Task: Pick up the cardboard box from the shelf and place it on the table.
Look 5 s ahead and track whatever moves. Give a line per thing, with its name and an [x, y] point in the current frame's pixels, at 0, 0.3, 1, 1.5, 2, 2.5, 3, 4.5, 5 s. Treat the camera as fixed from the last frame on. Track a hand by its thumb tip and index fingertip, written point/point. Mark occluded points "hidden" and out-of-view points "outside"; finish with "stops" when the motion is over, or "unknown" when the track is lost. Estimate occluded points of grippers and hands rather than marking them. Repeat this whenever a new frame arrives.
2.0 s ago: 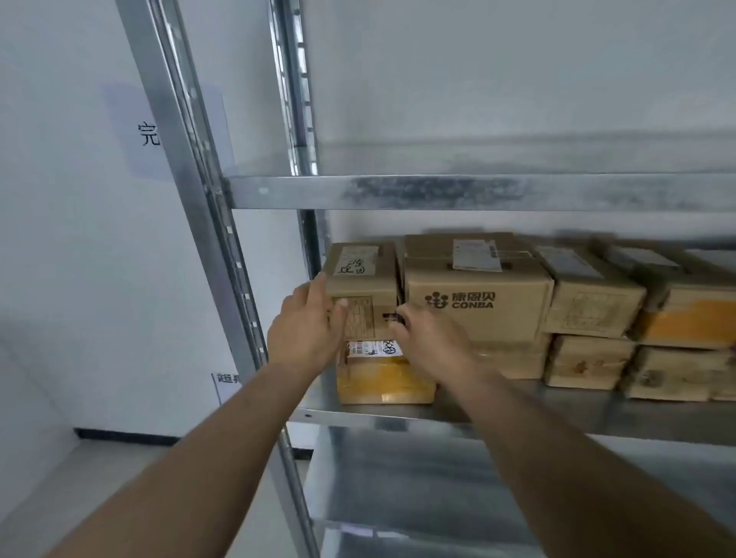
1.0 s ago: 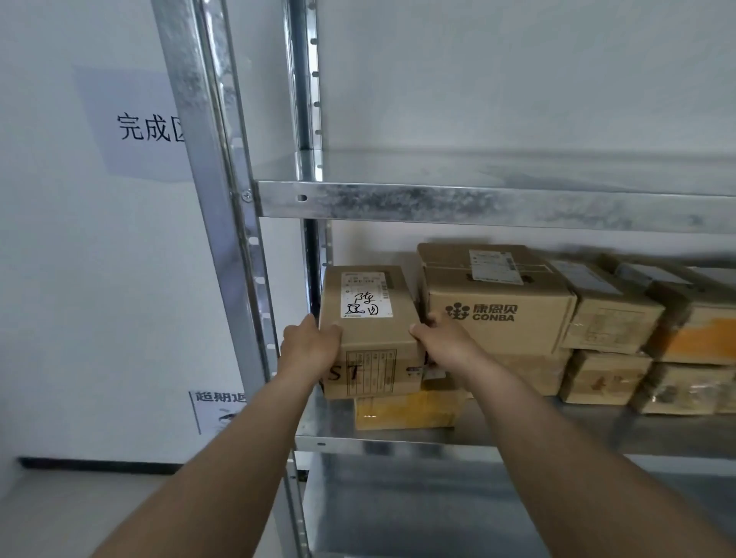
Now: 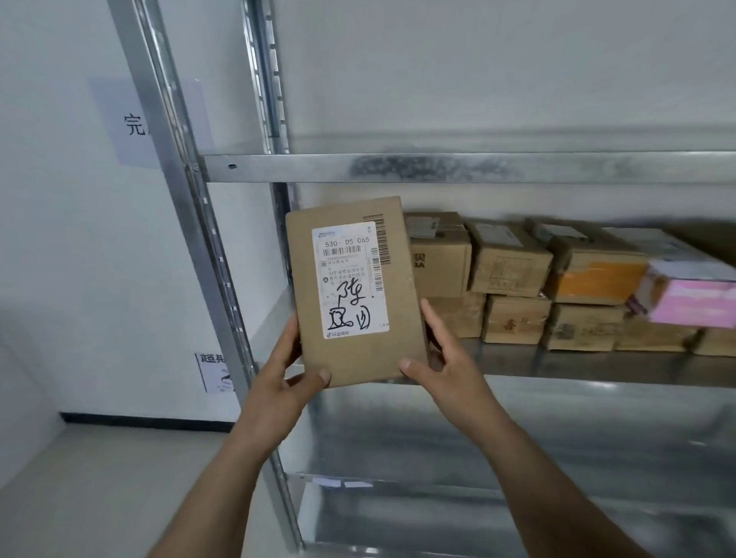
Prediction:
small cardboard box with handwritten label: [355, 292] [499, 319] outside outside outside outside outside outside outside
left hand: [325, 370]/[304, 302] [456, 401]/[424, 326] outside outside outside outside outside outside outside
right hand: [400, 358]/[426, 295] [538, 403]/[578, 334] outside outside outside outside outside outside outside

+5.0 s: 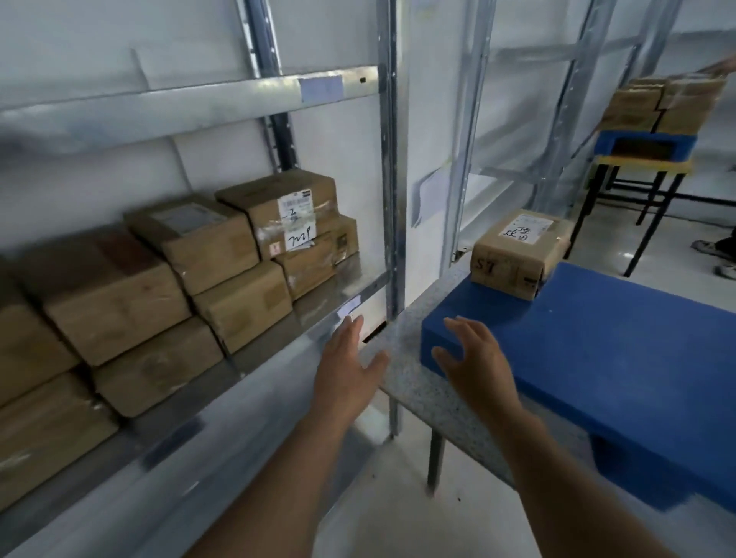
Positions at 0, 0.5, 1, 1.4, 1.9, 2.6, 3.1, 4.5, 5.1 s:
left hand: [384, 346]/[358, 309] [209, 429]/[167, 390] outside unknown
right hand: [433, 344]/[445, 312] [261, 413]/[277, 373] outside unknown

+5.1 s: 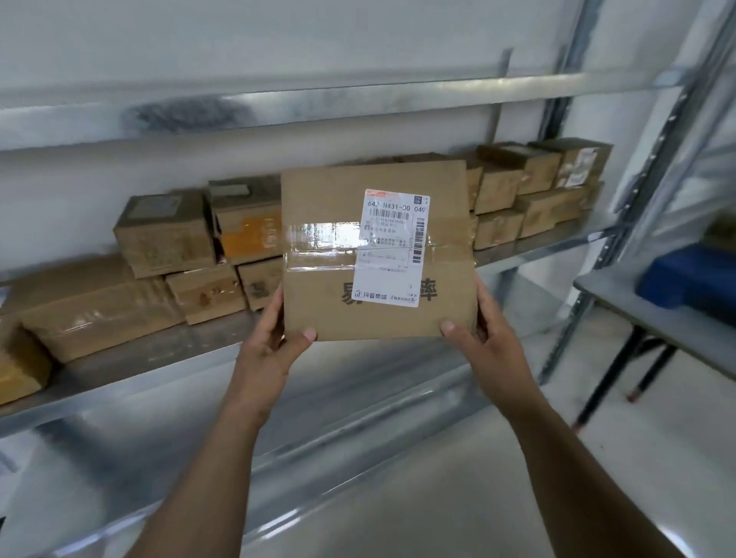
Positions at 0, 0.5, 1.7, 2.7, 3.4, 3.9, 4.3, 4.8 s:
large CONBA cardboard box: [378, 251] [555, 238] outside outside outside outside outside outside
left hand: [312, 331]/[285, 279] [486, 283]/[473, 239] outside outside outside outside outside outside
right hand: [442, 322]/[467, 268] [610, 305]/[657, 265] outside outside outside outside outside outside

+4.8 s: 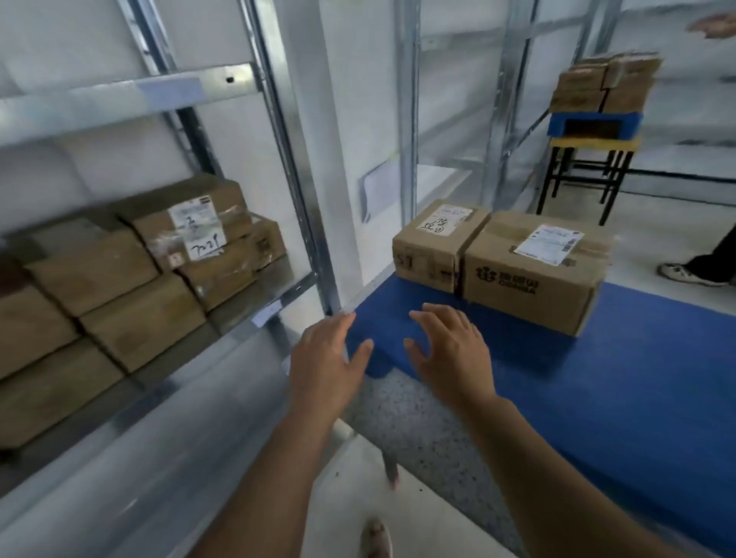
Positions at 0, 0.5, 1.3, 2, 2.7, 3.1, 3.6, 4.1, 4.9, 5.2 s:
left hand: [368, 339]/[351, 310] [204, 408]/[170, 378] outside unknown
right hand: [408, 343]/[415, 315] [236, 392]/[257, 349] outside unknown

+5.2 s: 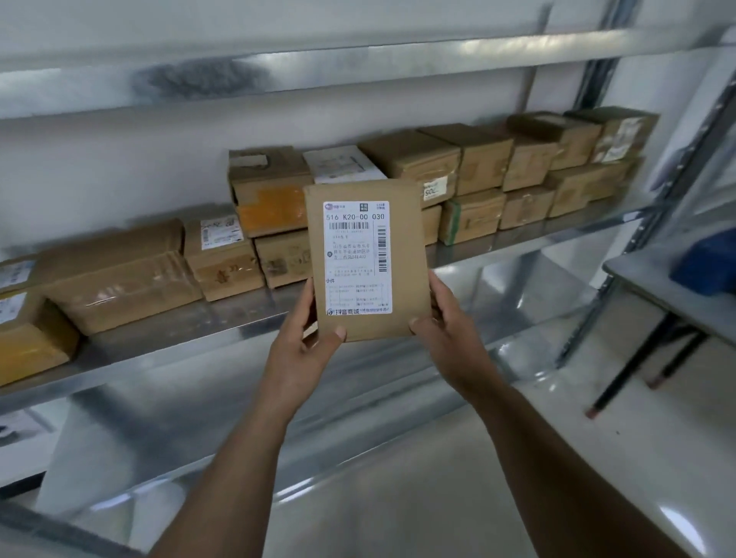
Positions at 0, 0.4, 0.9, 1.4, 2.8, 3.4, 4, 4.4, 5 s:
small cardboard box with printed label: [368, 260] [544, 277] outside outside outside outside outside stops
left hand: [341, 328]/[316, 271] [504, 342]/[487, 280] [713, 334]/[700, 273] outside outside outside outside outside outside
right hand: [409, 315]/[414, 264] [591, 348]/[620, 291] outside outside outside outside outside outside outside

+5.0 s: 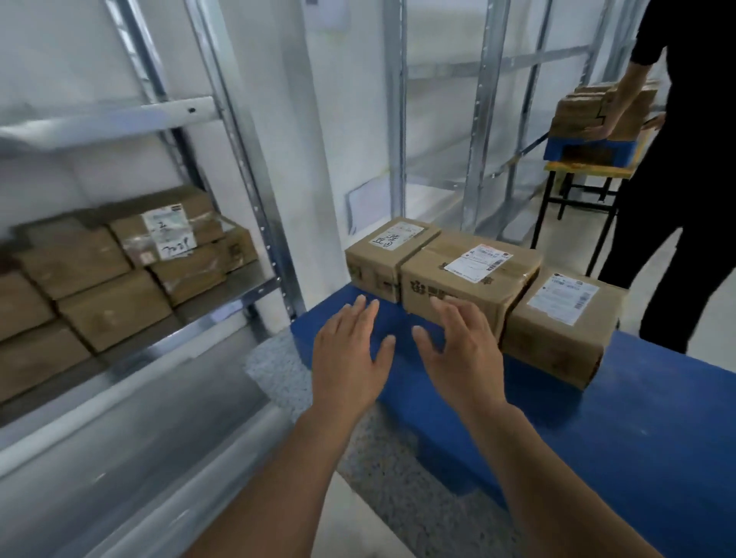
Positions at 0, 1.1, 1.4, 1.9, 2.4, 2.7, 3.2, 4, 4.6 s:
left hand: [390, 332]/[371, 295] outside outside outside unknown
right hand: [417, 327]/[435, 300] outside outside outside outside outside outside unknown

